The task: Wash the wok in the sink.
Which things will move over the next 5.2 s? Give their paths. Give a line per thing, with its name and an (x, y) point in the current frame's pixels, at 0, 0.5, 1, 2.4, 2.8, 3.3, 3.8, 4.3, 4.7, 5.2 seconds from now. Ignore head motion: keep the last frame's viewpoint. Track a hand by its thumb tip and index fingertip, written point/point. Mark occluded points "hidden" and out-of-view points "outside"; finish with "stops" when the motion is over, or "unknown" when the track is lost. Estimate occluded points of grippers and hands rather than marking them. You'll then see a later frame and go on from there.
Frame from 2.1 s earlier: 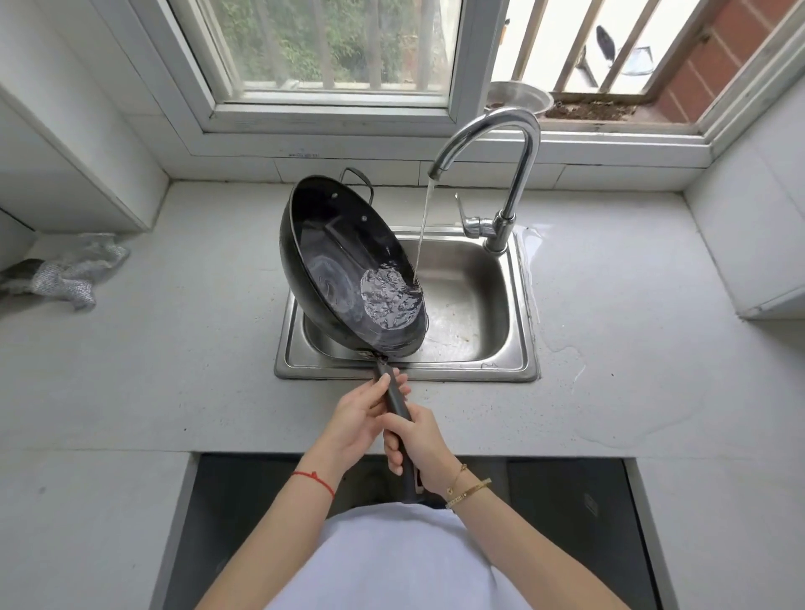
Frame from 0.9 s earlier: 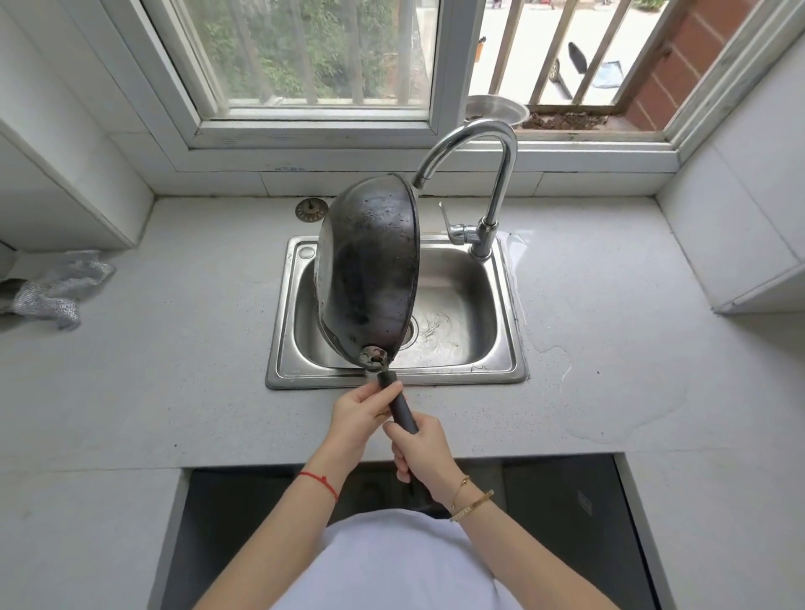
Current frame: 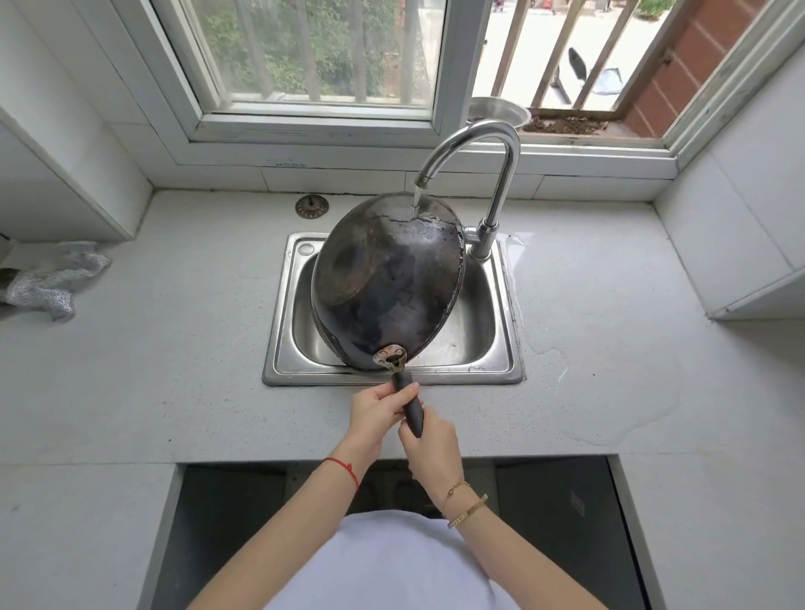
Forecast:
black wok with long handle: (387, 280) (397, 277) (398, 265) (390, 257) (389, 258) (389, 257) (387, 256) (385, 255) (382, 256) (382, 266)
left hand: (416, 389)/(414, 388) (421, 382)/(415, 380) (423, 365)/(414, 364) (414, 356)/(409, 357) (414, 358)/(408, 358) (413, 357)/(408, 356) (410, 358)/(405, 356) (405, 355)/(402, 353) (403, 359)/(399, 356) (407, 368)/(404, 365)
right hand: (399, 418)/(403, 414) (400, 408)/(398, 415) (401, 392)/(401, 405) (391, 383)/(392, 391) (392, 385)/(393, 393) (390, 386)/(392, 394) (390, 386)/(390, 391) (386, 384)/(386, 388) (384, 388)/(388, 392) (388, 396)/(388, 394)

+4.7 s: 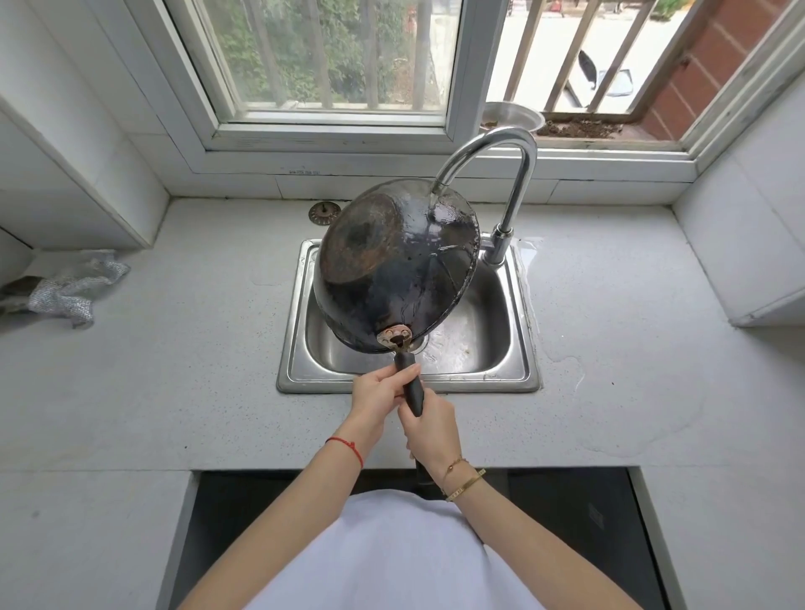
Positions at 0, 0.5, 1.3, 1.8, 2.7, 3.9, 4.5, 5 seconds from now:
black wok with long handle: (396, 264) (397, 273) (400, 282) (402, 283) (403, 281) (396, 262) (387, 244) (390, 264)
left hand: (419, 368)/(414, 365) (422, 377)/(419, 374) (427, 385)/(422, 382) (429, 384)/(422, 380) (431, 382)/(424, 379) (421, 361)/(415, 363) (416, 344)/(409, 344) (421, 368)/(414, 367)
right hand: (399, 397)/(402, 401) (403, 405)/(403, 403) (407, 414)/(407, 410) (409, 411)/(409, 410) (411, 409)/(411, 415) (399, 392)/(400, 401) (390, 374)/(393, 386) (400, 397)/(401, 410)

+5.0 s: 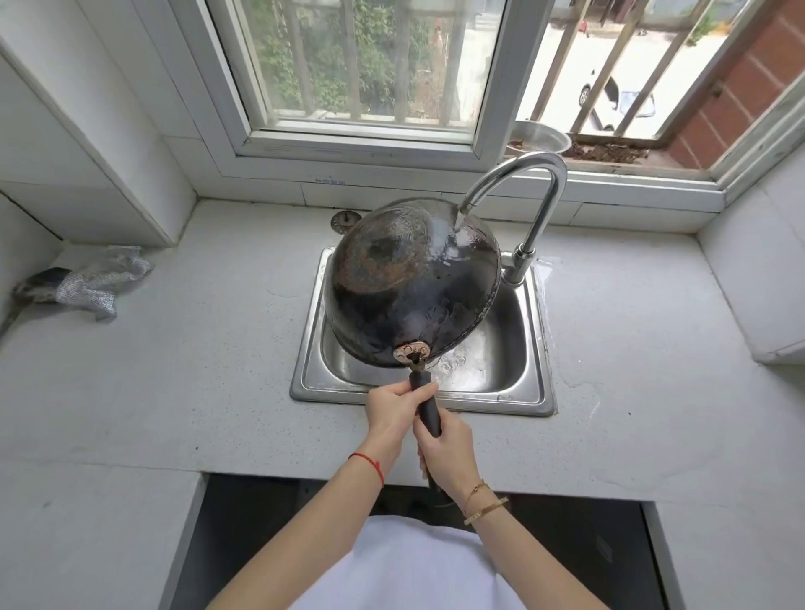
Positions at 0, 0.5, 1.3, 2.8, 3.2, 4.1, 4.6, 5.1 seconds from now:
black wok with long handle: (413, 280) (429, 301) (429, 306) (381, 289) (428, 292) (414, 310) (413, 319) (410, 307)
left hand: (437, 387)/(430, 385) (450, 406)/(442, 403) (448, 409)/(441, 409) (445, 413)/(450, 411) (472, 419)/(473, 412) (442, 426)/(447, 422) (440, 434)/(444, 429) (440, 439)/(444, 423)
right hand: (414, 415)/(415, 427) (426, 434)/(426, 441) (426, 437)/(425, 444) (428, 440)/(430, 458) (444, 433)/(445, 451) (417, 449)/(419, 458) (419, 455)/(417, 467) (424, 452)/(423, 464)

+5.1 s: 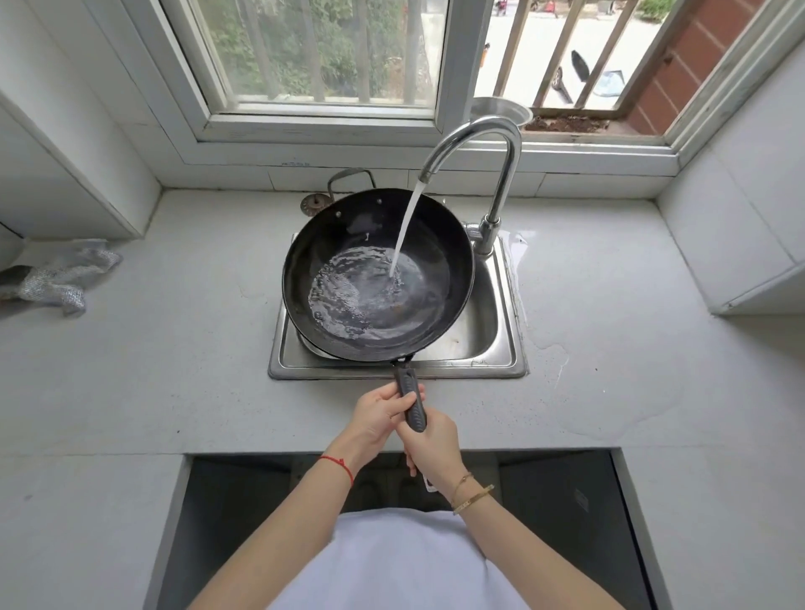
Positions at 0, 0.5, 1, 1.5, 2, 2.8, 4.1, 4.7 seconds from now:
black wok with long handle: (379, 277) (373, 286) (378, 290) (380, 287) (382, 286) (384, 284) (380, 293) (387, 284)
left hand: (415, 401)/(419, 386) (402, 401)/(407, 394) (401, 405)/(404, 394) (403, 405)/(407, 394) (403, 405)/(405, 392) (403, 400)/(404, 390) (407, 404)/(410, 398) (423, 413)/(428, 401)
right hand: (399, 414)/(399, 425) (382, 415)/(380, 432) (380, 420)/(380, 433) (420, 373)/(430, 371) (442, 223)/(449, 201) (453, 225)/(457, 204) (391, 418)/(387, 431) (408, 426)/(404, 439)

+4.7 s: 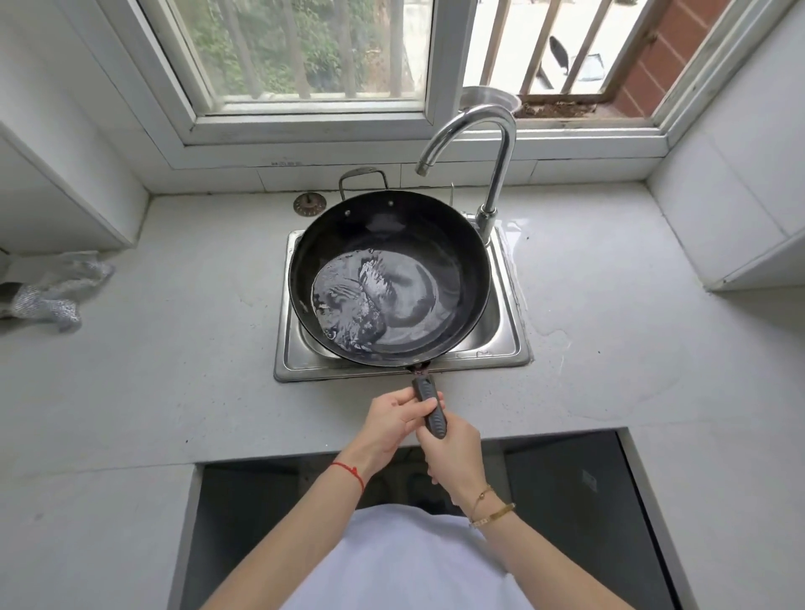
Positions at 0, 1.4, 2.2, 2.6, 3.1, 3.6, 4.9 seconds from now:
black wok with long handle: (390, 279) (362, 273) (338, 262) (346, 266) (346, 271) (347, 259) (373, 230)
left hand: (435, 405)/(439, 393) (425, 396)/(423, 385) (399, 381)/(389, 373) (386, 374)/(399, 376) (398, 379)/(405, 383) (408, 376)/(410, 381) (411, 357)/(400, 357)
right hand: (421, 420)/(417, 433) (412, 419)/(419, 432) (376, 411)/(388, 420) (380, 413)/(388, 419) (392, 411)/(394, 423) (397, 404)/(396, 417) (387, 396)/(399, 412)

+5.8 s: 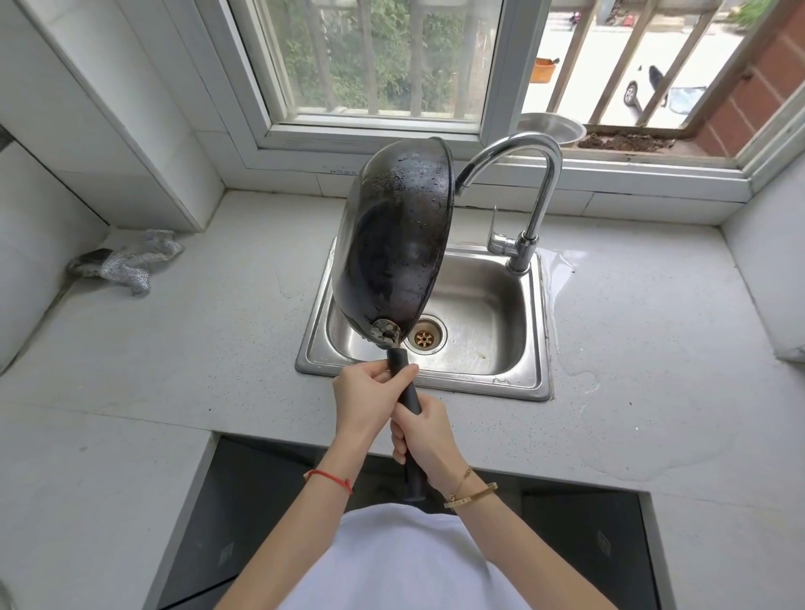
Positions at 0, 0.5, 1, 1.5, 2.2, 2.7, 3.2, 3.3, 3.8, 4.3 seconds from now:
black wok with long handle: (394, 241) (375, 219) (350, 236) (334, 232) (358, 197) (366, 217) (354, 213) (347, 210) (326, 256) (292, 274)
left hand: (417, 366)/(409, 367) (399, 357)/(389, 353) (386, 379)/(377, 374) (381, 382)/(375, 376) (384, 367)/(377, 358) (400, 377)/(390, 369) (403, 375)/(397, 368) (400, 373)/(400, 369) (387, 383)/(400, 376) (369, 412)/(378, 399)
right hand: (386, 403)/(393, 418) (370, 391)/(374, 408) (364, 408)/(366, 422) (360, 413)/(361, 423) (360, 404)/(364, 419) (375, 407)/(376, 423) (380, 404)/(385, 422) (381, 405)/(390, 420) (383, 433)/(385, 433) (350, 448)/(348, 446)

